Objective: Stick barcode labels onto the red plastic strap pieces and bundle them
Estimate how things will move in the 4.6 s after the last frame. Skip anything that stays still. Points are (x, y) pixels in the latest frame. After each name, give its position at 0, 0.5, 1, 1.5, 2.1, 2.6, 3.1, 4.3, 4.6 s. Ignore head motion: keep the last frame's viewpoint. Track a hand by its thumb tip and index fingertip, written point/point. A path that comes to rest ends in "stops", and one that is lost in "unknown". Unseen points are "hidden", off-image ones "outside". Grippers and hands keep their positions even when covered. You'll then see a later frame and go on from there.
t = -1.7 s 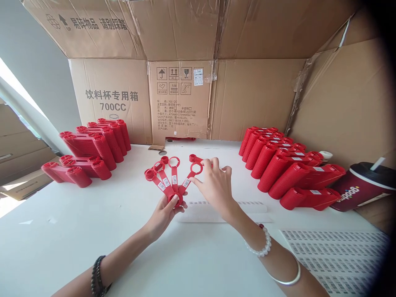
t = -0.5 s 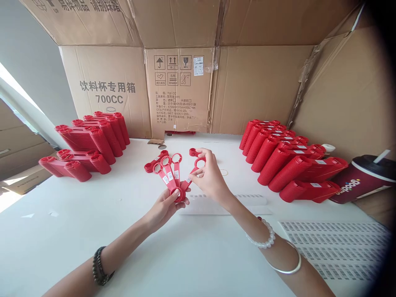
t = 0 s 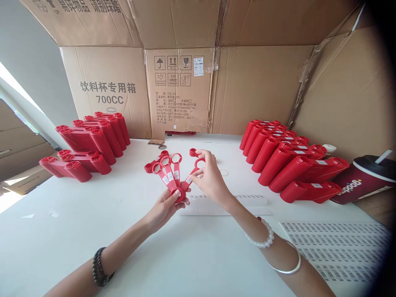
left hand: (180, 189)/(188, 187) (180, 189)/(188, 188) (179, 188)/(185, 188) (185, 196)/(191, 195) (180, 186)/(184, 185) stops
right hand: (194, 176)/(195, 155) (195, 177)/(192, 157) (200, 165)/(200, 149) (199, 166)/(195, 151) (196, 196)/(197, 186) (196, 200)/(192, 197) (198, 194)/(189, 178) (188, 176)/(188, 158) (187, 176)/(187, 160)

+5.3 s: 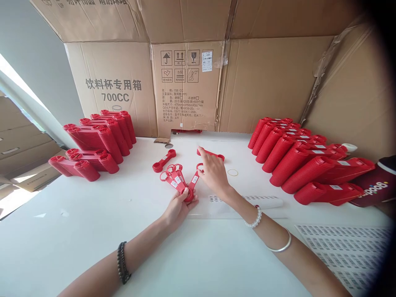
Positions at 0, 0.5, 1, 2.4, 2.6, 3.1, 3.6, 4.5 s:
bunch of red plastic straps: (183, 183) (188, 181) (186, 182) (187, 183) (186, 181) (186, 182) (190, 180) (196, 181)
left hand: (189, 188)/(191, 188) (195, 192)/(198, 192) (190, 187)/(194, 188) (190, 188)/(194, 189) (189, 187)/(193, 187) (189, 187)/(194, 188) (194, 189)/(196, 187) (201, 196)/(204, 194)
right hand: (202, 167)/(196, 148) (199, 166)/(200, 149) (199, 176)/(200, 178) (206, 166)/(204, 161) (213, 180)/(215, 181) (215, 196)/(215, 197) (211, 165)/(209, 155) (216, 166)/(212, 157)

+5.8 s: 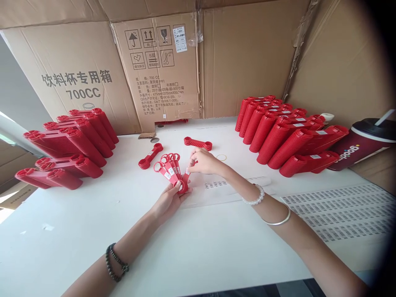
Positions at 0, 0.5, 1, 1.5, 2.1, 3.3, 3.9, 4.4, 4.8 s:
bunch of red plastic straps: (176, 174) (177, 174) (177, 171) (185, 178) (181, 177) (184, 180) (187, 178) (191, 165) (156, 148)
left hand: (181, 181)/(186, 178) (181, 181)/(187, 178) (181, 181)/(187, 177) (189, 195)/(197, 183) (189, 190)/(194, 182) (190, 194)/(195, 185) (186, 191)/(195, 184) (197, 177)/(192, 175) (156, 152)/(154, 154)
right hand: (188, 171)/(191, 171) (190, 170)/(192, 171) (190, 165)/(196, 155) (187, 145)/(183, 157) (187, 151)/(181, 152) (184, 155)/(179, 155) (184, 153)/(185, 158) (186, 153)/(185, 159) (201, 132)/(200, 134)

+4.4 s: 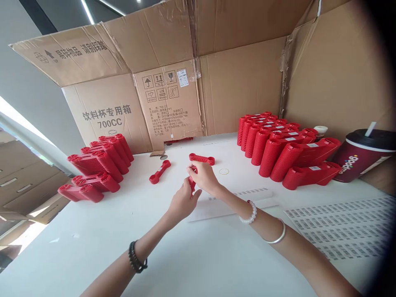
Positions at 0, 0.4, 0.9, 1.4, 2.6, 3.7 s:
bunch of red plastic straps: (192, 179) (163, 165) (163, 165) (164, 162) (158, 168) (158, 168)
left hand: (199, 190)/(195, 188) (165, 169)/(164, 170) (163, 167)/(160, 166) (172, 161)/(167, 155) (200, 207)/(196, 208) (199, 207)/(196, 208)
right hand: (188, 169)/(188, 174) (201, 151)/(201, 152) (208, 150)/(207, 152) (209, 151)/(208, 153) (199, 203)/(200, 205) (203, 198)/(190, 176)

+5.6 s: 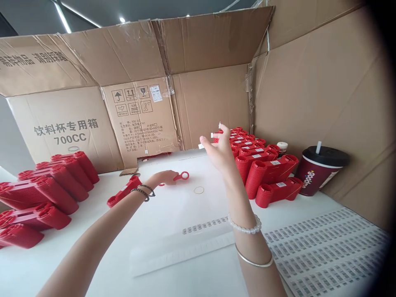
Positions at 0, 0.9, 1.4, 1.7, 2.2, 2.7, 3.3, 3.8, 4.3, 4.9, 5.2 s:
bunch of red plastic straps: (174, 177) (141, 222) (125, 226) (124, 228) (121, 229) (123, 227) (115, 233) (111, 229) (110, 227) (114, 228) (117, 227)
left hand: (180, 172)/(176, 174) (142, 235)/(157, 216) (142, 224)/(153, 214) (142, 225)/(153, 214) (141, 224)/(152, 214) (141, 224)/(151, 212) (137, 222)/(147, 217) (135, 221)/(145, 210) (140, 225)/(150, 215) (135, 221)/(148, 210) (136, 220)/(149, 209)
right hand: (202, 137)/(220, 123) (151, 187)/(157, 160) (147, 198)/(141, 163) (146, 206)/(135, 170) (145, 207)/(137, 173) (146, 205)/(137, 176) (144, 206)/(125, 181) (144, 190)/(123, 171) (132, 192)/(119, 165) (140, 208)/(138, 179) (141, 208)/(140, 179)

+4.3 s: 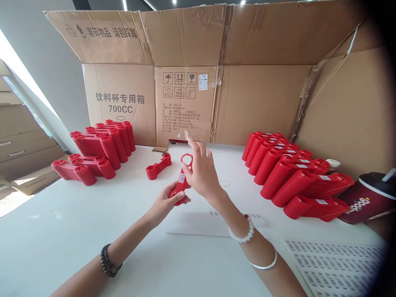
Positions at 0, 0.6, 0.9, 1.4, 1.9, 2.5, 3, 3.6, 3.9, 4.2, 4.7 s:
bunch of red plastic straps: (183, 181) (180, 184) (180, 184) (179, 184) (175, 183) (178, 181) (180, 181) (185, 184) stops
left hand: (185, 191)/(190, 187) (181, 186)/(189, 182) (181, 186)/(189, 181) (181, 187)/(188, 181) (177, 183)/(185, 178) (181, 185)/(186, 181) (188, 194)/(193, 192) (183, 191)/(193, 187) (182, 189)/(192, 187) (184, 194)/(194, 187) (185, 193)/(193, 185)
right hand: (187, 162)/(185, 135) (188, 177)/(187, 153) (187, 178)/(188, 154) (188, 177)/(187, 155) (185, 173)/(175, 152) (191, 162)/(188, 140) (193, 167)/(188, 138) (199, 160)/(199, 139) (188, 174)/(189, 179) (192, 178)/(192, 185) (194, 179)/(193, 186)

